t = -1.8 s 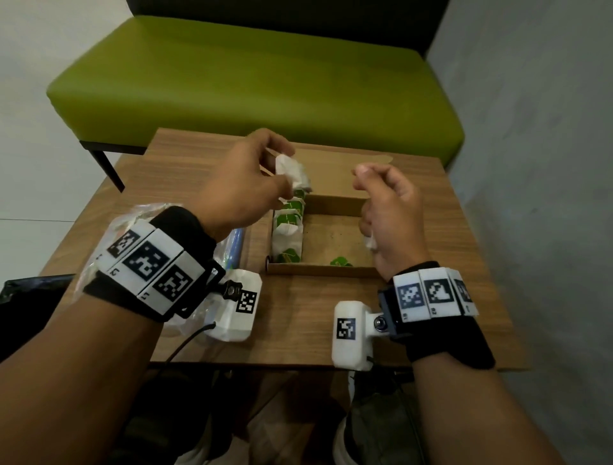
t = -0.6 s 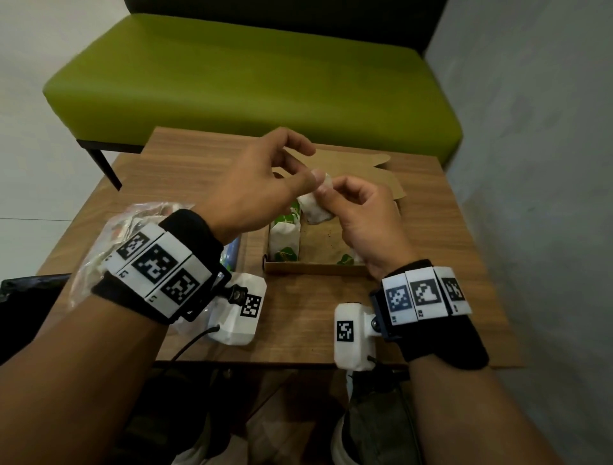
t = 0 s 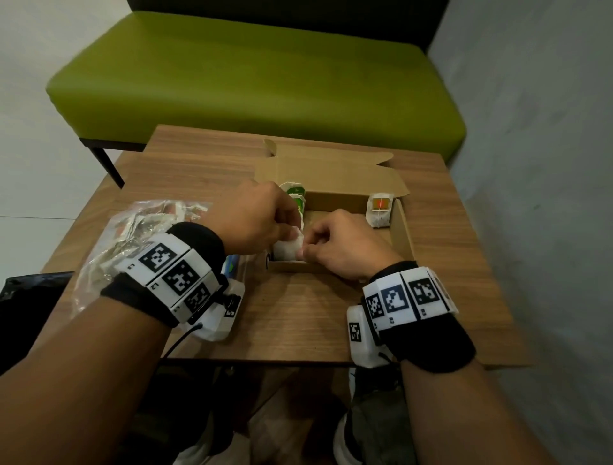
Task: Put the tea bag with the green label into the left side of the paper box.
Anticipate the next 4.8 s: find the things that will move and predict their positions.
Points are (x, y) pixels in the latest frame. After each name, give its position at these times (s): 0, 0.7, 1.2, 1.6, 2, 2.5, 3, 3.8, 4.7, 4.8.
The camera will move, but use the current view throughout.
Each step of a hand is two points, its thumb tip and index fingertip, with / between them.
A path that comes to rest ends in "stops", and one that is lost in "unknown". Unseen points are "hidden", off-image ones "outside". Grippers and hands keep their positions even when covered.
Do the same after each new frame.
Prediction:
white tea bag with green label: hidden hidden (361, 209) (332, 188) (310, 158) (321, 164) (305, 146) (302, 209) (315, 186) (316, 188)
white tea bag with green label: hidden hidden hidden hidden (355, 214) (361, 186) (344, 201) (370, 188) (361, 186) (361, 189)
left hand: (299, 231)/(300, 226) (300, 253)/(298, 211) (359, 219)/(348, 212) (327, 182)/(320, 187) (306, 158)/(301, 164) (315, 165)/(315, 162) (294, 125)/(302, 142) (323, 183)/(306, 201) (306, 165)/(312, 182) (307, 165)/(312, 183)
right hand: (297, 250)/(303, 255) (304, 199)/(312, 227) (404, 146)/(340, 170) (318, 171)/(312, 175) (349, 183)/(337, 176) (325, 168)/(321, 166) (311, 189)/(301, 202) (340, 173)/(323, 179) (317, 183)/(323, 181) (319, 185)/(321, 192)

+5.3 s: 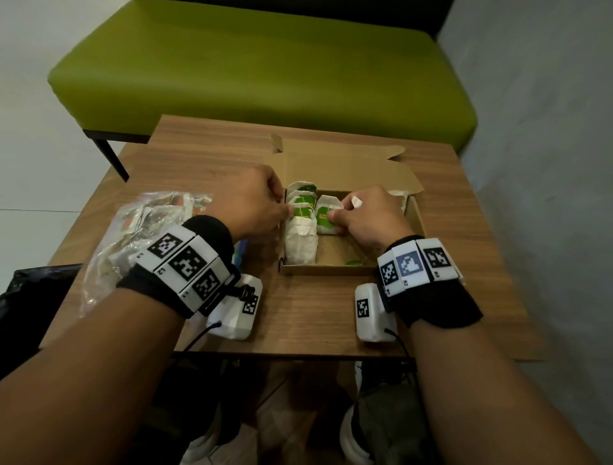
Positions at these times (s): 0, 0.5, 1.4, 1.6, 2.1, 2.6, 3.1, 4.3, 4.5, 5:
white tea bag with green label: (355, 202) (358, 190) (321, 173) (316, 163) (304, 176) (319, 217) (323, 200) (326, 188) (315, 187) (322, 196)
left hand: (297, 207)/(284, 195) (296, 206)/(282, 198) (315, 157)/(316, 153) (306, 146)/(308, 143) (304, 151)/(311, 150) (324, 187)/(325, 203) (322, 175)/(320, 180) (331, 165)/(319, 169) (328, 157)/(312, 165) (310, 138)/(309, 147)
right hand: (326, 208)/(333, 215) (329, 193)/(343, 194) (336, 195)/(326, 189) (330, 197)/(321, 207) (332, 194)/(320, 178) (332, 179)/(332, 173) (340, 173)/(341, 171) (344, 166)/(338, 163) (338, 169)/(329, 167) (312, 170)/(325, 164)

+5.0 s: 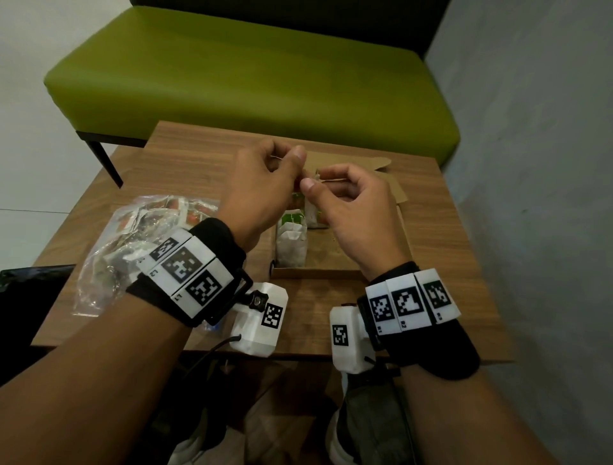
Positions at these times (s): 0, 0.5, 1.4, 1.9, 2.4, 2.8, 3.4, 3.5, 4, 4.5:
white tea bag with green label: (312, 203) (311, 206) (314, 191) (315, 204) (317, 202) (311, 209) (321, 223) (322, 221) (320, 215) (320, 215)
left hand: (302, 150)/(301, 158) (313, 168)/(317, 167) (303, 161)/(305, 162) (309, 170)/(310, 174) (316, 184)/(313, 173) (313, 190)/(311, 173) (295, 224)/(288, 203) (294, 225)/(288, 204) (292, 200)/(280, 193) (146, 181)/(126, 180)
right hand: (303, 179)/(315, 174) (324, 188)/(324, 175) (321, 186)/(332, 165) (324, 187)/(333, 169) (334, 176)/(339, 169) (313, 200)/(314, 202) (324, 217)/(326, 215) (324, 214)/(326, 214) (333, 208)/(336, 204) (230, 264)/(239, 260)

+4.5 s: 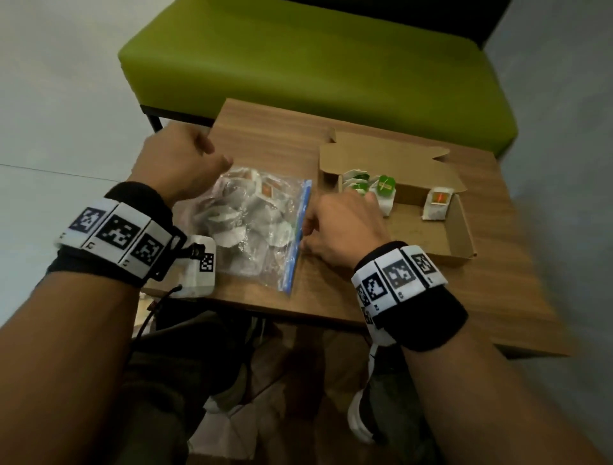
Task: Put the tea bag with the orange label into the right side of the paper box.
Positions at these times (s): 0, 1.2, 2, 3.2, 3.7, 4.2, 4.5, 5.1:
clear zip bag of tea bags: (247, 228) (233, 215) (235, 213) (237, 204) (237, 206) (241, 201) (245, 183) (245, 183)
white tea bag with green label: hidden hidden hidden (297, 174) (294, 179) (336, 132) (336, 97) (389, 157)
white tea bag with orange label: hidden hidden hidden (301, 196) (296, 204) (333, 168) (347, 143) (437, 193)
white tea bag with orange label: hidden hidden hidden hidden hidden hidden (380, 113) (470, 173)
left hand: (234, 151)/(214, 149) (211, 189)/(221, 187) (210, 177)/(211, 180) (202, 170)/(207, 172) (204, 172)/(209, 173) (199, 169)/(205, 172) (222, 128)/(208, 131) (379, 141)/(395, 142)
right hand: (299, 234)/(307, 231) (261, 207)/(265, 210) (253, 211)/(262, 195) (292, 189)/(303, 176) (285, 180)/(284, 181) (332, 136)/(322, 140) (337, 99)/(332, 103) (430, 155)/(438, 160)

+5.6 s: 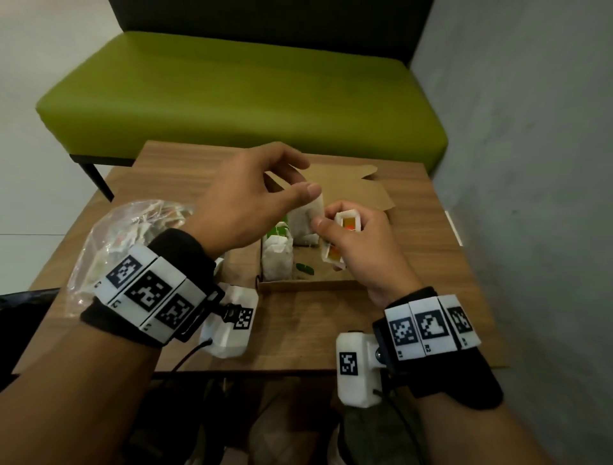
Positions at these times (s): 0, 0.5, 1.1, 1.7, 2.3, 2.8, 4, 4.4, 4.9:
white tea bag with green label: (305, 215) (305, 181) (296, 173) (281, 216) (266, 241) (271, 217) (297, 210) (305, 199) (311, 194)
white tea bag with orange label: (334, 250) (324, 257) (315, 261) (324, 247) (326, 251) (319, 268) (317, 235) (328, 227) (321, 237)
white tea bag with orange label: (349, 222) (337, 226) (324, 232) (337, 218) (336, 219) (320, 235) (337, 209) (353, 207) (341, 215)
left hand: (319, 182)/(311, 165) (301, 164)/(299, 167) (283, 152)/(281, 163) (297, 187)/(290, 200) (296, 231)/(285, 232) (296, 199)/(290, 196) (299, 182)/(304, 179) (302, 179)/(310, 172) (306, 177)/(318, 170)
right hand: (312, 216)/(316, 227) (302, 219)/(296, 228) (291, 224)/(285, 238) (302, 216)/(306, 219) (299, 228)/(303, 222) (283, 246)/(275, 222) (299, 200)/(310, 210) (318, 191)/(320, 200) (306, 202)/(307, 213)

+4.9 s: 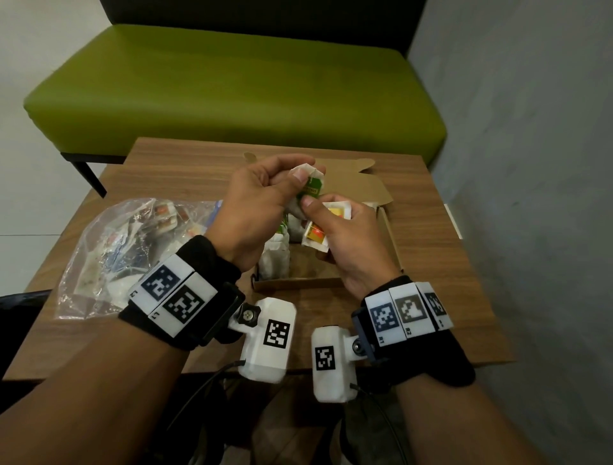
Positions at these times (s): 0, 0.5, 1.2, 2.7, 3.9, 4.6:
white tea bag with green label: (306, 190) (307, 225) (286, 219) stops
white tea bag with orange label: (317, 234) (339, 239) (354, 241) (320, 206) (330, 180) (339, 184)
white tea bag with orange label: (337, 211) (361, 217) (377, 220) (355, 201) (359, 205) (361, 204)
left hand: (300, 173)/(312, 164) (313, 212)/(310, 212) (304, 200)/(288, 186) (269, 169)/(254, 177) (333, 183)/(326, 185) (339, 177)/(340, 174)
right hand: (301, 199)/(302, 209) (330, 205)/(333, 218) (349, 204)/(349, 216) (327, 200)/(338, 184) (337, 190)/(336, 191) (335, 190)/(334, 188)

